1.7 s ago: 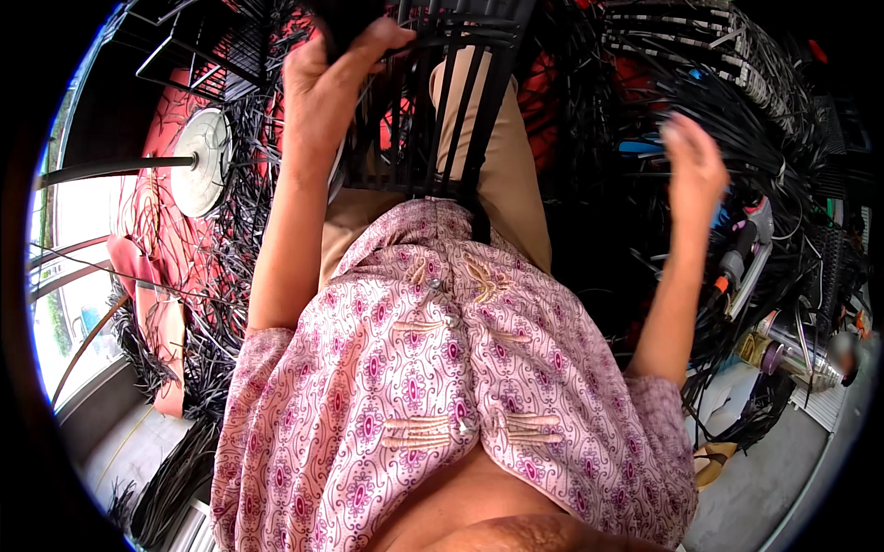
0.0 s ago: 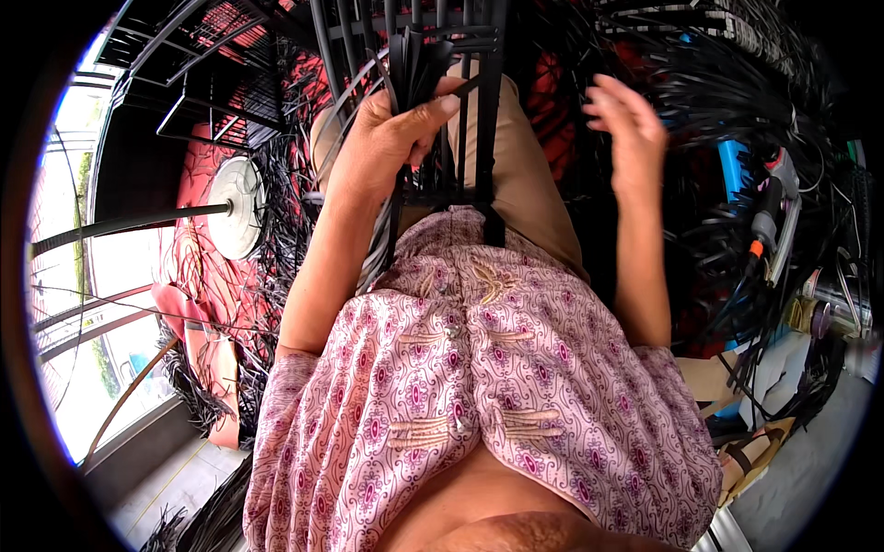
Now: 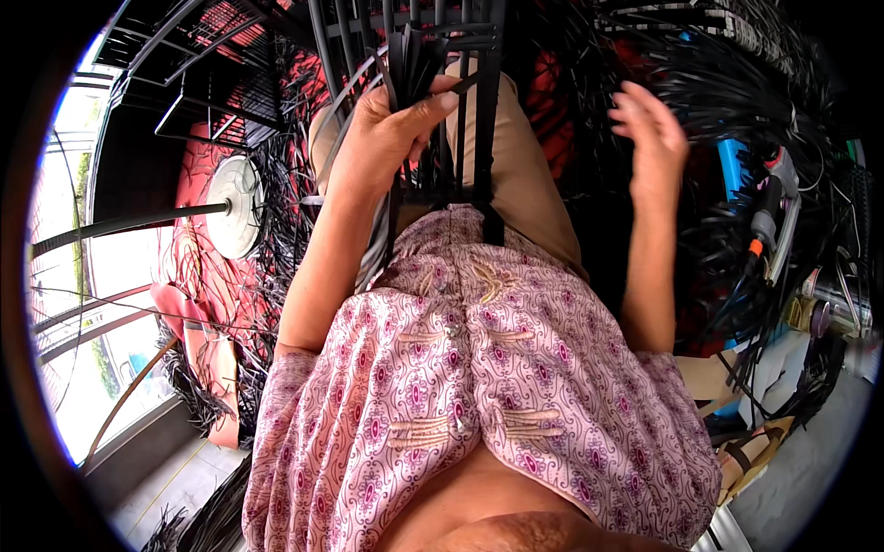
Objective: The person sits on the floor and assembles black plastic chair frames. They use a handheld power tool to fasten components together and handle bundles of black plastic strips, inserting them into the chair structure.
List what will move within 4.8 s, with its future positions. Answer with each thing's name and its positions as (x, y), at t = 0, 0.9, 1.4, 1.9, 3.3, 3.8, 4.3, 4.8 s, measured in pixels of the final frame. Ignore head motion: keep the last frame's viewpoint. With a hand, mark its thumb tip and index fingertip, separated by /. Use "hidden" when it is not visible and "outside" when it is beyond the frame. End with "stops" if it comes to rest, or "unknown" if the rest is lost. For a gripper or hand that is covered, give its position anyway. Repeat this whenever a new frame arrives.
black slatted chair frame: (431, 76) (409, 75) (398, 100) (408, 108) (351, 108) (349, 106) (360, 116) (360, 116)
bundle of black plastic strips: (409, 83) (335, 108) (338, 147) (339, 161) (341, 121) (346, 133) (337, 138) (358, 130)
gray and red pneumatic staple gun: (779, 184) (779, 184) (779, 184) (779, 184) (763, 167) (798, 187) (705, 150) (580, 154)
left hand: (448, 96)/(457, 97) (357, 111)/(352, 106) (356, 148)/(353, 146) (361, 163)/(357, 170) (375, 121)/(379, 121) (354, 117)/(380, 139) (368, 138)/(378, 132) (393, 144)/(390, 134)
right hand: (628, 101)/(628, 86) (494, 133)/(480, 148) (488, 152)/(478, 167) (496, 159)/(485, 175) (746, 182)/(767, 188) (785, 206)/(800, 200) (672, 203)/(691, 187) (572, 211)/(583, 187)

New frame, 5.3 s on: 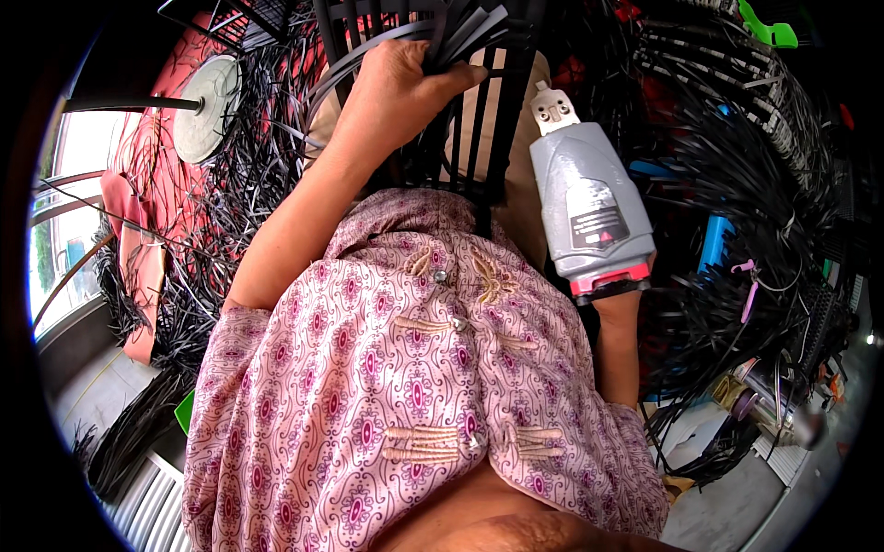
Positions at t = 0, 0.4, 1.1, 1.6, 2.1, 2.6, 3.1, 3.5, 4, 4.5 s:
black slatted chair frame: (439, 58) (433, 58) (429, 55) (436, 51) (457, 42) (448, 53) (448, 53) (448, 53) (480, 67) (466, 59)
bundle of black plastic strips: (447, 46) (453, 46) (457, 46) (465, 46) (457, 42) (379, 114) (397, 124) (457, 129) (479, 67) (497, 49)
gray and red pneumatic staple gun: (590, 200) (568, 194) (557, 186) (552, 187) (615, 201) (644, 220) (632, 212) (629, 210) (607, 216) (579, 200)
left hand: (472, 73)/(458, 68) (481, 69)/(463, 62) (478, 73)/(459, 74) (486, 73)/(464, 76) (489, 67)/(457, 74) (388, 76)/(432, 96) (377, 76)/(424, 100) (489, 127)/(496, 129) (520, 106)/(504, 104) (525, 90)/(503, 78)
right hand: (558, 246)/(602, 184) (550, 244)/(592, 180) (540, 236)/(589, 166) (541, 228)/(585, 170) (574, 237)/(616, 200) (601, 253)/(633, 238) (589, 250)/(625, 228) (587, 251)/(612, 238) (583, 251)/(619, 212) (573, 236)/(611, 187)

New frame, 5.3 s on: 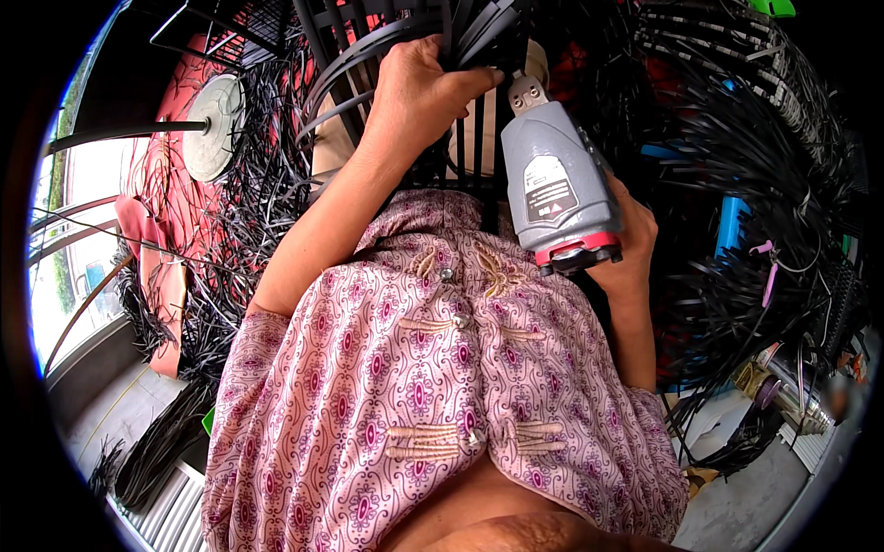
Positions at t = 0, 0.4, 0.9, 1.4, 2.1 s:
black slatted chair frame: (425, 58) (427, 56) (415, 53) (438, 57) (446, 54)
bundle of black plastic strips: (463, 44) (468, 38) (390, 88) (457, 60) (490, 47)
gray and red pneumatic staple gun: (557, 179) (559, 161) (639, 188) (615, 195) (575, 176)
left hand: (493, 76)/(479, 65) (501, 67)/(479, 66) (423, 78)/(443, 93) (494, 89)/(476, 97) (508, 77)/(482, 81)
right hand: (558, 214)/(592, 163) (557, 199)/(583, 158) (594, 232)/(630, 201) (584, 241)/(612, 212) (577, 215)/(603, 172)

